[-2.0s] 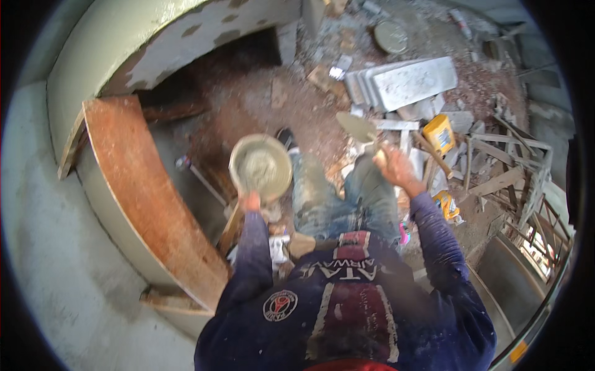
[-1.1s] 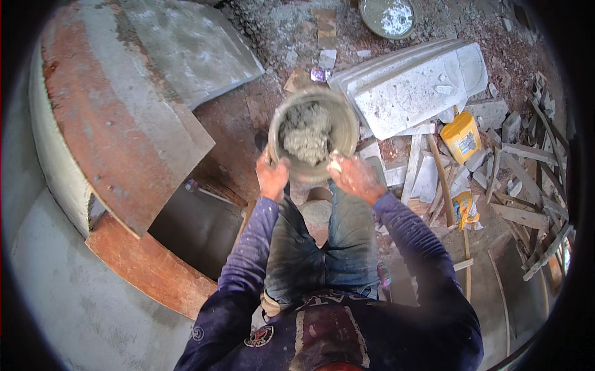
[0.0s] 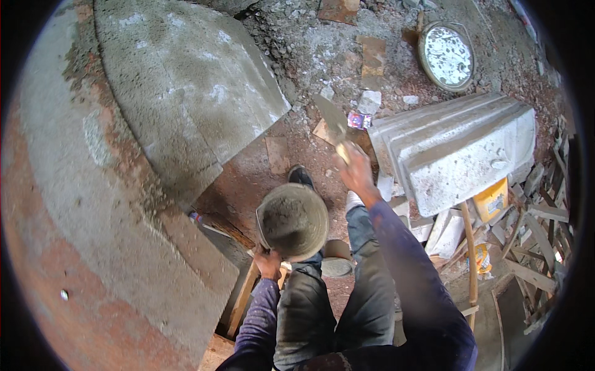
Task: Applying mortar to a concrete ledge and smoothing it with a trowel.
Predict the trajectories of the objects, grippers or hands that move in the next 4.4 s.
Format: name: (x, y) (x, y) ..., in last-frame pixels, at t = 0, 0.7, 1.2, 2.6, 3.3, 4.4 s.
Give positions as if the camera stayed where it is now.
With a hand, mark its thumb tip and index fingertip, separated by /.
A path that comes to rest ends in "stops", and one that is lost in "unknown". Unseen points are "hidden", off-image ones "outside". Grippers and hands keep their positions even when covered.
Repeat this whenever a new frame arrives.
mortar-coated bucket with orange patch: (292, 222) (359, 190) (321, 173) (368, 188) (318, 180) (353, 184)
steel trowel with wooden handle: (334, 122) (353, 199) (341, 176) (357, 201) (345, 161) (370, 171)
left hand: (276, 245)/(273, 236) (333, 222)/(330, 196) (301, 204)/(288, 190) (341, 218)/(343, 188) (297, 209)/(290, 198) (325, 219)/(322, 191)
right hand: (338, 155)/(343, 143) (366, 217)/(370, 206) (362, 214)/(366, 195) (366, 213)/(370, 202) (361, 207)/(364, 184) (381, 197)/(382, 190)

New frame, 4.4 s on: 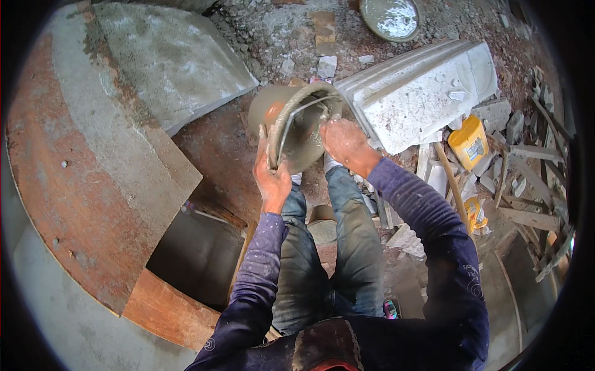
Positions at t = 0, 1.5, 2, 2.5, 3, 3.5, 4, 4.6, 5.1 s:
mortar-coated bucket with orange patch: (296, 124) (264, 178) (302, 133) (318, 105) (317, 106) (281, 132) (265, 174) (279, 168) (244, 255)
steel trowel with wooden handle: (314, 116) (238, 30) (314, 116) (323, 127) (306, 125) (297, 115) (228, 21) (307, 168) (270, 235)
left hand: (278, 159)/(270, 134) (252, 205)/(248, 202) (283, 162)/(274, 147) (286, 143)/(282, 103) (281, 144)/(273, 113) (262, 161)/(252, 146) (252, 206)/(245, 194) (265, 196)/(253, 180) (233, 260)/(219, 249)
right hand: (329, 136)/(331, 132) (240, 54)/(244, 51) (327, 158)/(325, 142) (343, 144)/(341, 125) (323, 151)/(322, 140) (323, 149)/(321, 140) (229, 33)/(238, 32) (326, 183)/(325, 175) (284, 245)/(281, 232)

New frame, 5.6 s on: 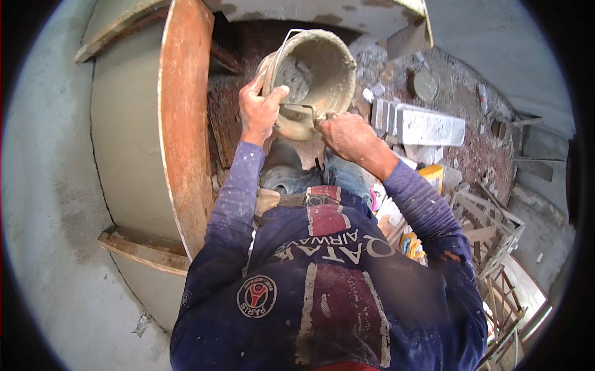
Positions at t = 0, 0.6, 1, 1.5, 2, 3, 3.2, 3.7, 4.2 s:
mortar-coated bucket with orange patch: (308, 82) (302, 55) (325, 60) (303, 93) (262, 128) (281, 97) (277, 89) (261, 96) (265, 116)
steel trowel with wooden handle: (299, 117) (292, 81) (310, 9) (296, 124) (278, 106) (291, 95) (288, 96) (268, 112) (308, 71)
left hand: (287, 90)/(284, 70) (255, 84)/(238, 65) (295, 92)/(268, 52) (284, 119)/(270, 100) (250, 148)/(242, 146) (276, 112)/(269, 106) (272, 97)/(269, 86) (243, 109)/(239, 108) (254, 131)/(246, 130)
right hand: (328, 129)/(331, 126) (336, 94)/(334, 83) (337, 39)/(346, 37) (320, 130)/(327, 131) (295, 118)/(297, 115) (304, 112)/(303, 108) (297, 121)/(296, 119) (288, 122)/(285, 118) (322, 81)/(320, 82)

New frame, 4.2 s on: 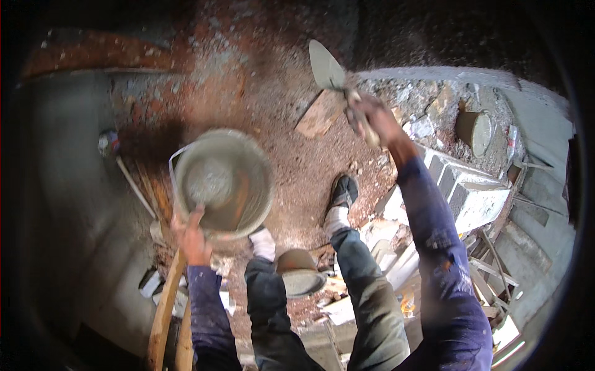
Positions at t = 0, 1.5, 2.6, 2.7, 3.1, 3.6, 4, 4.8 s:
mortar-coated bucket with orange patch: (222, 184) (237, 169) (402, 256) stops
steel trowel with wooden handle: (332, 74) (333, 80) (423, 229) (417, 234) (407, 230) (397, 214) (355, 154) (286, 128)
gray mortar bucket with wire handle: (298, 275) (298, 275) (298, 275) (304, 272) (314, 266) (310, 149) (283, 122) (277, 123)
left hand: (202, 206)/(188, 196) (212, 219)/(213, 193) (302, 285)/(308, 273) (315, 294)/(316, 286) (322, 307)/(319, 303) (340, 194)/(325, 186) (285, 136)/(269, 127) (242, 155)/(235, 137)
right hand: (359, 105)/(354, 105) (356, 96)/(351, 97) (419, 267)/(423, 258) (412, 272)/(418, 263) (407, 272)/(414, 260) (405, 258)/(415, 242) (380, 190)/(384, 178) (313, 154)/(318, 141)

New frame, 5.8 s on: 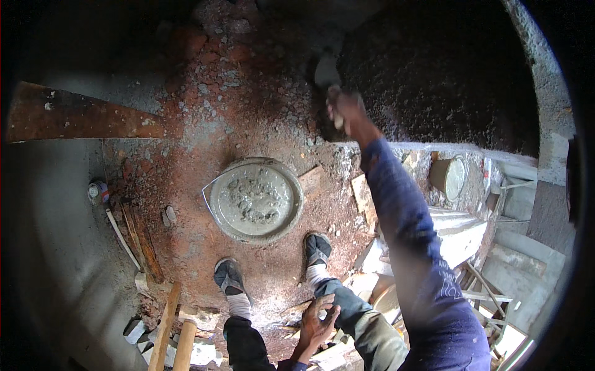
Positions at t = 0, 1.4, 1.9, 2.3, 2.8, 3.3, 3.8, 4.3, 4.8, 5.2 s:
steel trowel with wooden handle: (328, 77) (299, 175) (337, 118) (300, 184) (276, 202) (307, 165) (338, 129) (293, 177) (277, 202) (296, 185)
left hand: (339, 306)/(332, 300) (352, 314)/(348, 305) (349, 307)/(344, 299) (349, 315)/(346, 306) (349, 318)/(345, 309) (352, 309)/(349, 300) (350, 304)/(345, 296) (354, 316)/(350, 306) (347, 318)/(344, 308) (351, 314)/(346, 302)
right hand: (331, 90)/(329, 96) (319, 211)/(320, 202) (340, 135)/(341, 140) (310, 211)/(318, 199) (291, 229)/(296, 215) (332, 197)/(328, 195) (341, 140)/(340, 151) (309, 209)/(311, 200) (292, 227)/(300, 217) (316, 213)/(317, 206)

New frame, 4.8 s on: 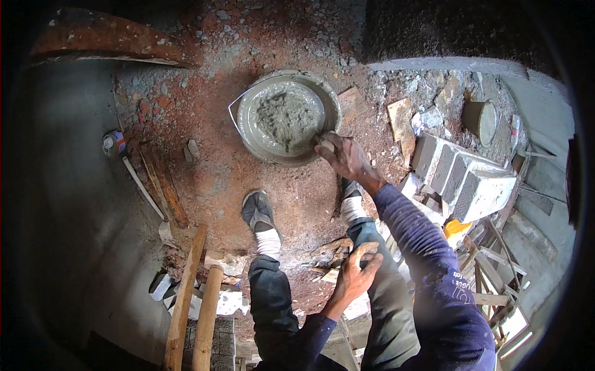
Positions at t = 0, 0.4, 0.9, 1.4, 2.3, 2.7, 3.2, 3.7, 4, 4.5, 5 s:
steel trowel with wooden handle: (299, 125) (323, 99) outside (326, 89) (294, 128) (297, 114) (355, 56) (320, 109) (303, 129) (307, 123) (361, 9)
left hand: (382, 257)/(377, 246) (387, 252)/(381, 239) (245, 239)/(232, 203) (238, 119)/(233, 109) (252, 129)/(251, 118) (239, 129)/(239, 118) (241, 131)/(238, 119) (257, 130)/(257, 116) (262, 132)/(261, 115) (242, 132)/(243, 120) (242, 137)/(242, 125)
right hand: (318, 152)/(326, 142) (349, 129)/(348, 124) (358, 1)/(357, 7) (349, 119)/(353, 105) (322, 150)/(322, 134) (333, 140)/(333, 124) (370, 66)/(365, 73) (335, 127)/(334, 118) (316, 146)/(317, 137) (338, 147)/(338, 130) (372, 22)/(368, 28)

